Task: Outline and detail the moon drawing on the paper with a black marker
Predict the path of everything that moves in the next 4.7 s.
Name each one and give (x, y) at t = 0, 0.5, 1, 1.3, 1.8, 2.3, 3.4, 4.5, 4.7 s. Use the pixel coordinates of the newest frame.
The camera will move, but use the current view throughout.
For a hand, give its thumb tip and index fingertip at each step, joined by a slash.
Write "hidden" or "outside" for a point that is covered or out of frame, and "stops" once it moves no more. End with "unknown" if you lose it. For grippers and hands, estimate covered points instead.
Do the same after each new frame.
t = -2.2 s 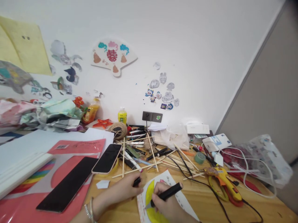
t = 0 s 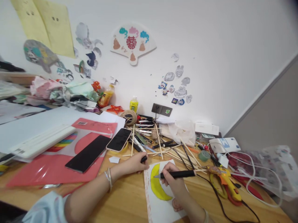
white paper with yellow moon drawing: (163, 191) (163, 191) (163, 191) (163, 191) (163, 191) (163, 191) (163, 191) (171, 198) (172, 196)
black marker: (176, 175) (167, 183) (167, 182) (166, 186) (167, 185) (166, 185) (167, 185) (185, 186) (189, 187)
black marker cap: (143, 159) (143, 159) (144, 160) (144, 161) (144, 161) (144, 161) (144, 162) (146, 161) (149, 162)
left hand: (148, 168)/(146, 163) (150, 165)/(146, 163) (147, 168)/(147, 164) (146, 169)/(146, 165) (146, 169)/(146, 166) (146, 169)/(146, 165) (146, 169)/(146, 166) (156, 166)/(150, 165) (159, 167)/(153, 166)
right hand: (161, 171)/(164, 177) (155, 180)/(158, 185) (155, 181)/(158, 186) (154, 182)/(157, 189) (155, 182)/(157, 189) (155, 183)/(158, 189) (155, 185)/(159, 191) unknown

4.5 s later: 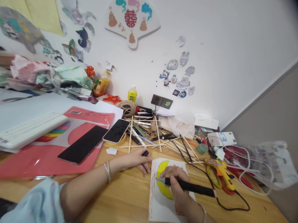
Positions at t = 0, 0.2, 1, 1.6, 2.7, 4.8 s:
white paper with yellow moon drawing: (169, 188) (171, 186) (166, 183) (162, 164) (161, 164) (160, 158)
black marker: (184, 178) (188, 179) (185, 163) (173, 168) (170, 170) hidden
black marker cap: (145, 153) (149, 153) (146, 152) (140, 144) (143, 148) (141, 149)
left hand: (156, 158)/(150, 157) (158, 159)/(153, 158) (150, 155)/(149, 155) (144, 147)/(144, 146) (145, 153)/(145, 151) (144, 153)/(144, 151)

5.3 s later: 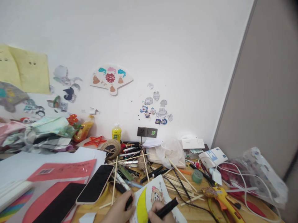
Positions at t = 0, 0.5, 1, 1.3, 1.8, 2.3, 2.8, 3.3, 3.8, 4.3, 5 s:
white paper with yellow moon drawing: (155, 208) (154, 211) (156, 222) (155, 222) (156, 221) (156, 221) (156, 221) (156, 220) (156, 221) (156, 222) (155, 220)
black marker: hidden hidden (166, 221) outside outside outside outside (169, 222) outside outside outside
left hand: (133, 208)/(133, 206) (131, 209)/(133, 205) (133, 207)/(135, 205) (134, 206)/(136, 204) (135, 205)/(137, 203) (135, 205)/(138, 203) (135, 205)/(138, 204) (135, 205)/(137, 204) (136, 205)/(137, 204) (136, 204)/(137, 205) (136, 202)/(136, 203)

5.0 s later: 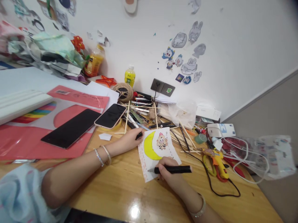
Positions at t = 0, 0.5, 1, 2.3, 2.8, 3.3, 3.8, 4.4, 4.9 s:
white paper with yellow moon drawing: (158, 153) (157, 153) (158, 154) (158, 153) (157, 153) (156, 154) (158, 164) (155, 163) (151, 155)
black marker: (171, 170) (170, 170) (170, 170) (171, 171) (177, 166) (188, 158) (190, 157) (186, 154) (175, 152)
black marker cap: (139, 135) (139, 135) (139, 135) (139, 135) (139, 135) (134, 129) (136, 138) (137, 135) (131, 125)
left hand: (143, 138)/(143, 139) (143, 138)/(144, 139) (143, 138)/(143, 139) (143, 139)/(143, 139) (144, 138)/(143, 138) (143, 133)/(139, 131) (141, 146)/(140, 143) (139, 140)/(141, 140) (136, 132)/(137, 127)
right hand: (159, 165)/(160, 174) (157, 166)/(159, 175) (158, 167)/(159, 175) (158, 168)/(161, 178) (164, 162)/(163, 171) (180, 148)/(177, 154) (182, 147)/(177, 152) (176, 146)/(173, 140) (168, 148)/(168, 139)

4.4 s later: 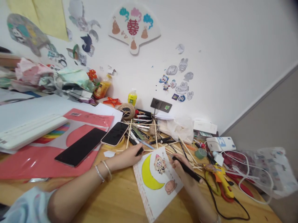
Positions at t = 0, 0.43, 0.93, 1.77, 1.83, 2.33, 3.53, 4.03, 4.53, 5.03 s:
white paper with yellow moon drawing: (157, 180) (153, 172) (157, 171) (162, 184) (162, 183) (161, 186) (158, 192) (157, 194) stops
black marker: (187, 169) (177, 168) (181, 166) (185, 168) (185, 167) (193, 167) (179, 162) (182, 163) (165, 176) (164, 179)
black marker cap: (140, 151) (134, 141) (133, 142) (138, 152) (138, 153) (141, 158) (143, 166) (144, 163) (143, 166) (144, 166)
left hand: (141, 157)/(143, 156) (138, 148)/(139, 144) (141, 150)/(136, 143) (142, 162)/(141, 157) (142, 164)/(142, 159) (140, 166)/(143, 164) (144, 174)/(145, 171) stops
right hand: (176, 162)/(173, 155) (169, 164)/(169, 155) (175, 157)/(177, 154) (178, 164)/(176, 157) (177, 164)/(176, 156) (179, 157)/(176, 154) (174, 160)/(170, 158) (175, 159)/(173, 160) (157, 171)/(157, 178) (156, 173)/(156, 180)

